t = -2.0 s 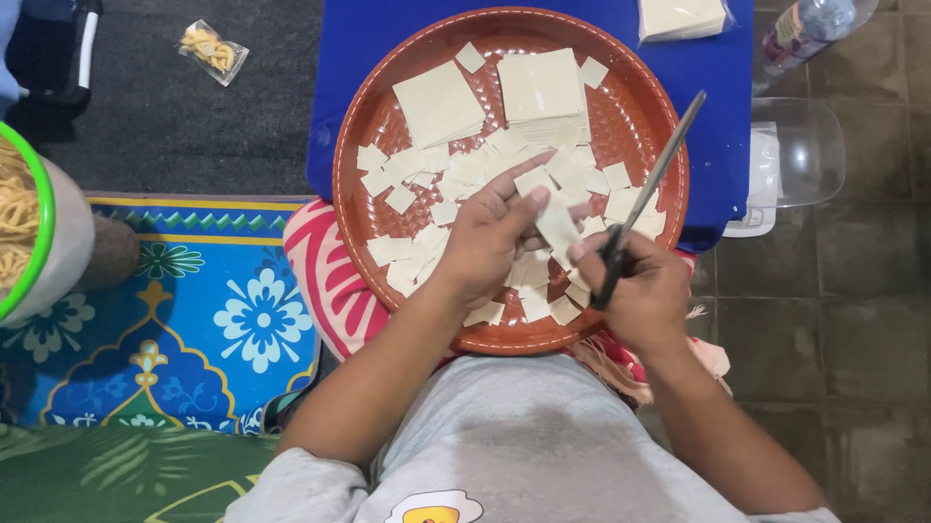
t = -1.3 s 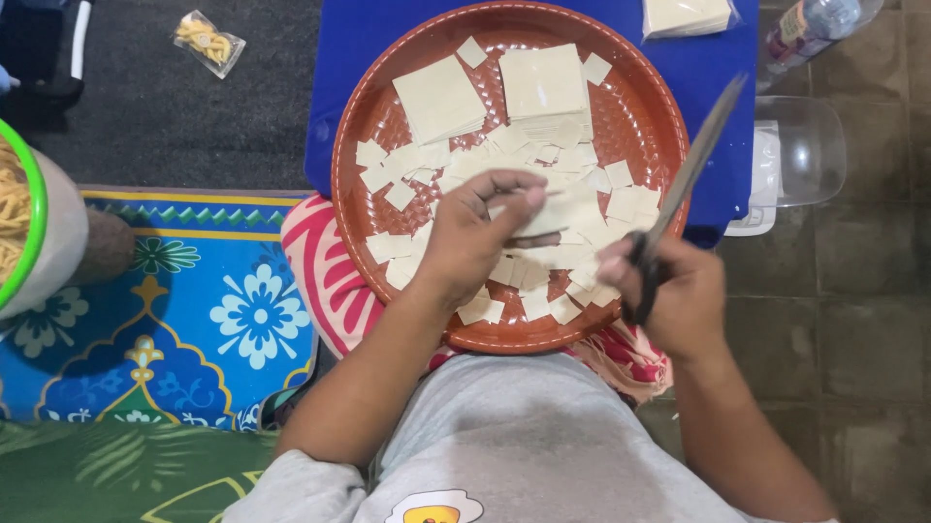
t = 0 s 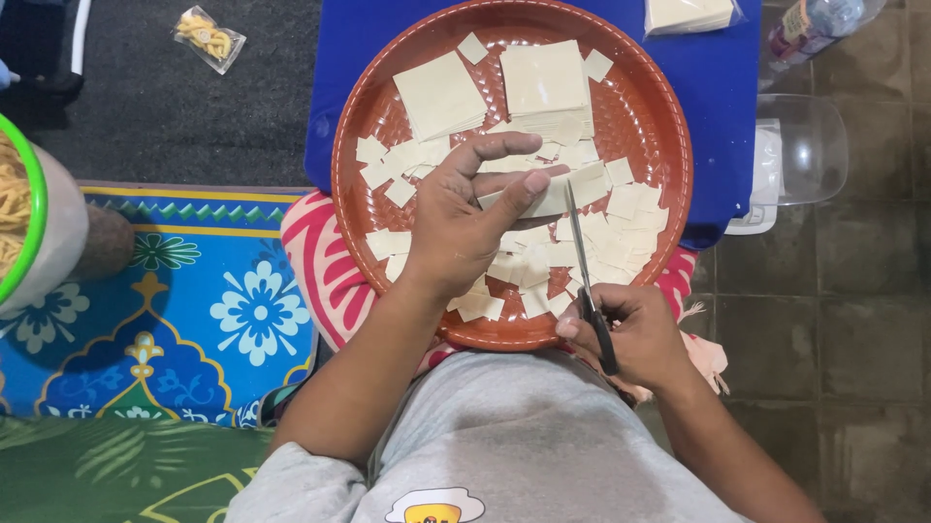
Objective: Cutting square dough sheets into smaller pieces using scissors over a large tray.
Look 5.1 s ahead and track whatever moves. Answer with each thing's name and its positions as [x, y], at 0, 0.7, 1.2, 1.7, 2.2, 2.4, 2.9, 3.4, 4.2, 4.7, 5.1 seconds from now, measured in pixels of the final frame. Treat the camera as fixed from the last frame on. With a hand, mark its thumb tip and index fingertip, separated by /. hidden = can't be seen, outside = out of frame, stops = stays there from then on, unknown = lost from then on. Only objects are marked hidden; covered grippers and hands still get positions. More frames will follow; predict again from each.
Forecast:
black-handled scissors: [585, 279] [583, 277] [582, 271] [565, 287] [567, 285] [568, 279] [568, 282] [572, 282] [570, 282] [573, 280] [574, 276]
dough strip: [553, 192] [546, 191] [529, 187] [536, 172] [543, 176] [549, 181] [535, 171] [544, 185] [535, 179] [553, 189] [557, 192]
left hand: [538, 177]/[528, 143] [541, 175]/[532, 140] [528, 163]/[521, 136] [523, 147]/[527, 121] [525, 145]/[534, 122] [531, 152]/[542, 128] [513, 139]/[526, 110] [531, 152]/[536, 121] [520, 145]/[521, 112] [539, 155]/[543, 117] [539, 158]/[547, 119]
right hand: [556, 331]/[569, 328] [556, 327]/[570, 326] [556, 323]/[572, 330] [546, 348]/[564, 348] [549, 343]/[567, 342] [549, 343]/[570, 344] [551, 341]/[569, 343] [551, 344]/[567, 342] [548, 347]/[571, 347] [550, 338]/[568, 341] [554, 335]/[573, 340]

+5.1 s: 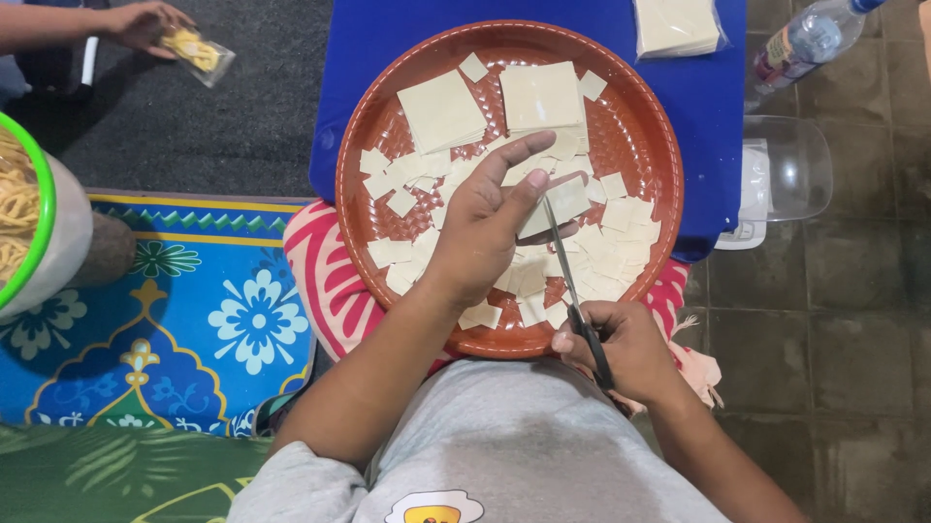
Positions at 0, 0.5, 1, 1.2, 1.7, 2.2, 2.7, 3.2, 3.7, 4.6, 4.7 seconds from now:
black-handled scissors: [570, 286] [571, 284] [563, 278] [581, 274] [630, 258] [573, 297] [564, 311] [566, 302] [568, 300] [570, 295] [565, 305]
dough strip: [554, 205] [550, 202] [514, 223] hidden hidden hidden hidden hidden hidden hidden hidden
dough strip: hidden hidden hidden hidden hidden [464, 279] [503, 212] [523, 201] [527, 222] [521, 195] [513, 196]
left hand: [537, 173]/[545, 136] [518, 163]/[537, 125] [501, 149]/[505, 139] [527, 172]/[508, 122] [450, 321]/[461, 297] [472, 299]/[469, 284] [492, 225]/[491, 189] [515, 204]/[518, 186] [536, 218]/[539, 199] [507, 186]/[523, 161] [503, 180]/[520, 158]
right hand: [551, 344]/[569, 349] [552, 339]/[567, 347] [550, 310]/[567, 338] [562, 312]/[571, 333] [601, 297]/[602, 312] [556, 361]/[570, 345] [549, 369]/[570, 363] [547, 355]/[558, 346] [544, 348]/[552, 337] [551, 340]/[565, 351] [548, 347]/[564, 354]

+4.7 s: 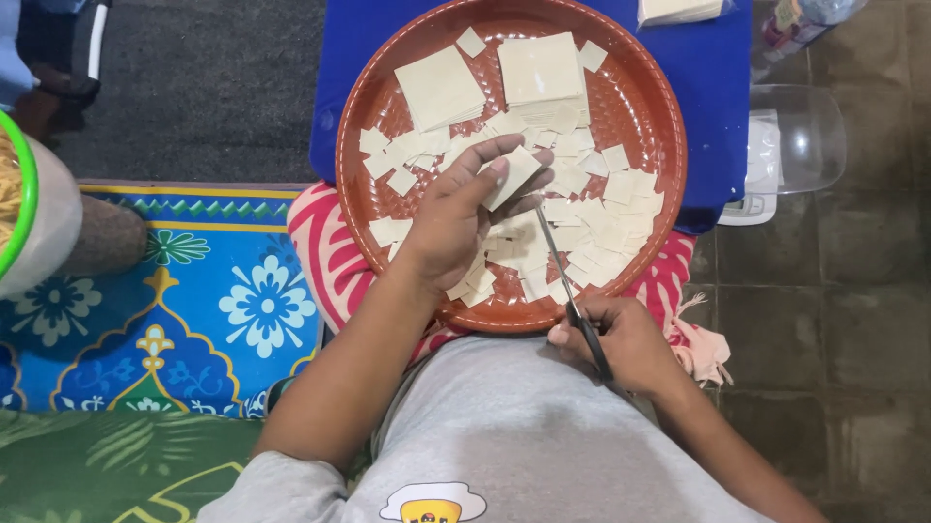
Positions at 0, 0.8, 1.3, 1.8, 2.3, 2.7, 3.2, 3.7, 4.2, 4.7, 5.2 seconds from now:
black-handled scissors: [567, 291] [567, 292] [569, 293] [569, 282] [581, 281] [740, 253] [726, 252] [735, 251] [758, 229] [755, 225] [742, 227]
large round brown tray: [511, 163] [511, 163] [511, 163] [511, 163] [511, 163] [511, 163] [518, 161] [520, 171] [521, 186] [522, 181] [521, 178]
dough strip: [511, 177] [529, 219] [536, 221] [545, 211] [532, 200] hidden hidden hidden hidden hidden hidden
left hand: [499, 161]/[517, 138] [526, 190]/[557, 205] [526, 188]/[554, 201] [521, 212]/[560, 188] [518, 192]/[550, 164] [503, 233]/[483, 175] [513, 254]/[503, 190] [444, 219]/[444, 191] [370, 201]/[334, 172] [364, 195]/[338, 165] [363, 196]/[332, 166]
right hand: [550, 333]/[567, 340] [558, 346]/[571, 345] [556, 342]/[572, 347] [553, 334]/[568, 342] [561, 316]/[572, 330] [677, 246]/[660, 262] [674, 252]/[660, 266] [689, 243]/[674, 263] [680, 233]/[685, 242] [685, 231]/[686, 238] [686, 230]/[672, 253]

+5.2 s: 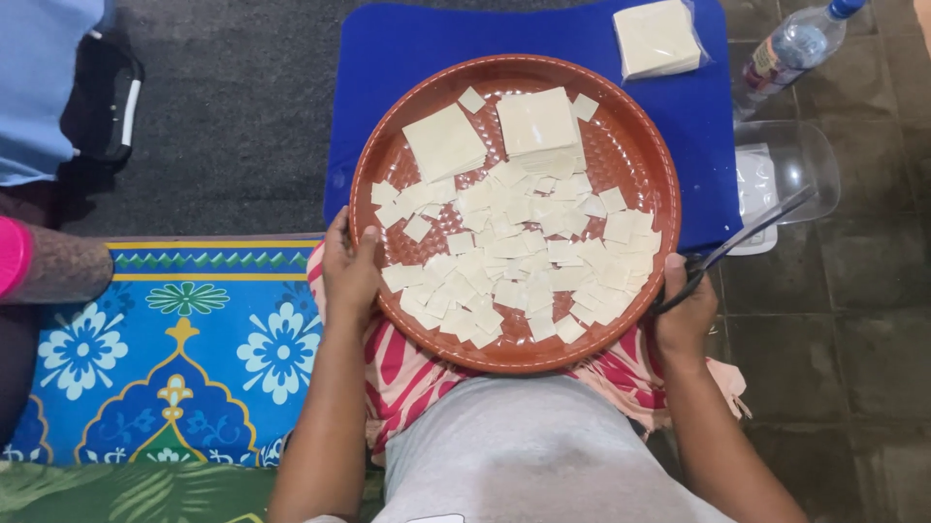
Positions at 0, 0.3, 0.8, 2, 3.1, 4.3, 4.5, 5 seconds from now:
black-handled scissors: [723, 250] [733, 253] [733, 251] [724, 251] [719, 250] [618, 285] [555, 266] [568, 181]
left hand: [372, 235]/[344, 210] [388, 190]/[383, 170] [477, 164]/[473, 146] [444, 184]/[437, 156] [543, 297]/[546, 244] [541, 313]/[547, 263] [511, 286]/[512, 229] [479, 268]/[491, 229]
right hand: [672, 255]/[662, 277] [680, 254]/[670, 272] [686, 256]/[674, 275] [678, 256]/[671, 262] [673, 261]/[668, 270] [584, 293]/[596, 278] [574, 289]/[586, 262] [587, 213]/[603, 203]

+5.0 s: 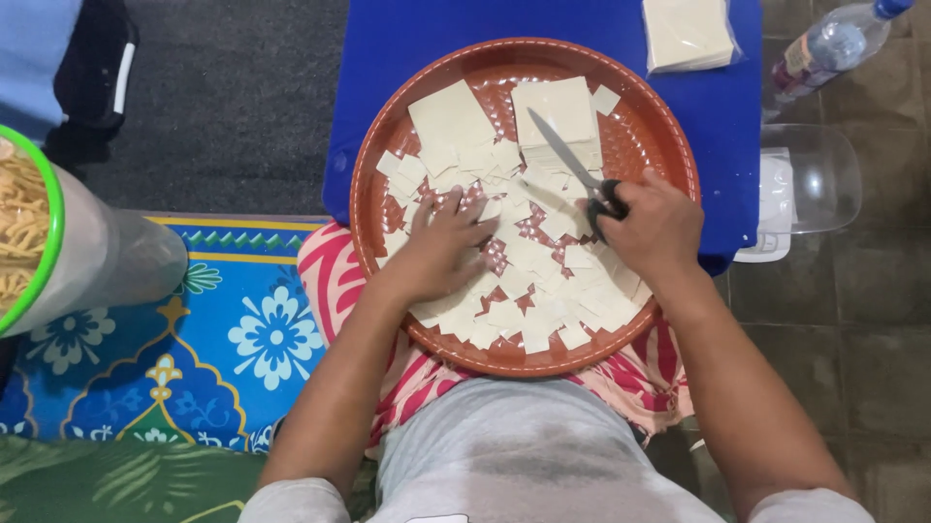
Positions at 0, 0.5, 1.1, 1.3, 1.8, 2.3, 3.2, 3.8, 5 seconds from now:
black-handled scissors: [585, 177] [596, 161] [587, 164] [589, 162] [586, 165] [591, 162] [589, 168] stops
thin stack of square dough sheets: [451, 121] [451, 121] [451, 121] [450, 124] [454, 138] [450, 166] stops
left hand: [487, 265]/[502, 224] [479, 192]/[468, 143] [471, 221]/[471, 208] [457, 157]/[470, 127] [492, 149]/[476, 103] [458, 171]/[448, 127] [444, 176]/[423, 136] stops
right hand: [603, 212]/[620, 203] [605, 208]/[627, 177] [603, 210]/[619, 181] [603, 209]/[620, 179] [605, 204]/[619, 180] [607, 207]/[624, 181] [607, 214]/[621, 190] stops

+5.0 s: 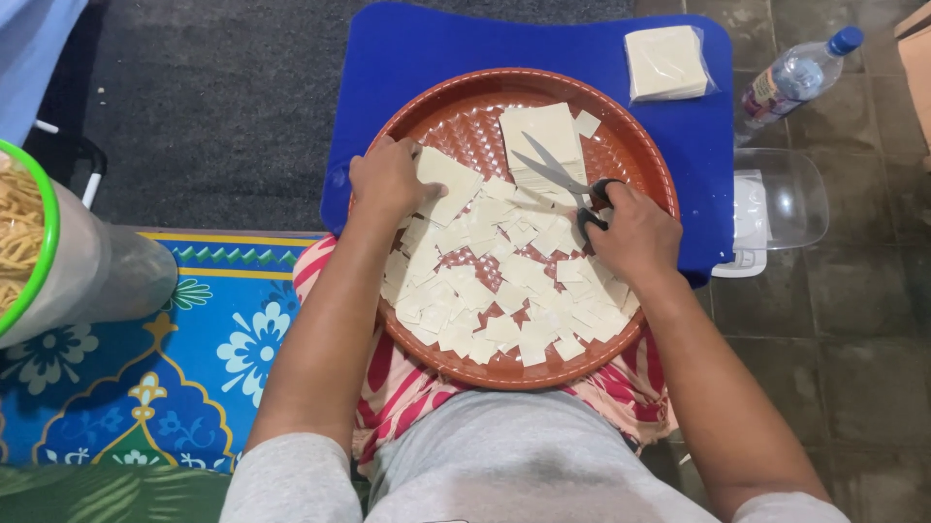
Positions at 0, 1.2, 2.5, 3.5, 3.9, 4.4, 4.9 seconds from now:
left hand: [439, 191]/[418, 154] [435, 191]/[417, 157] [435, 165]/[424, 169] [436, 171]/[425, 168] [428, 178]/[427, 166] [423, 183]/[427, 167] [442, 178]/[430, 172]

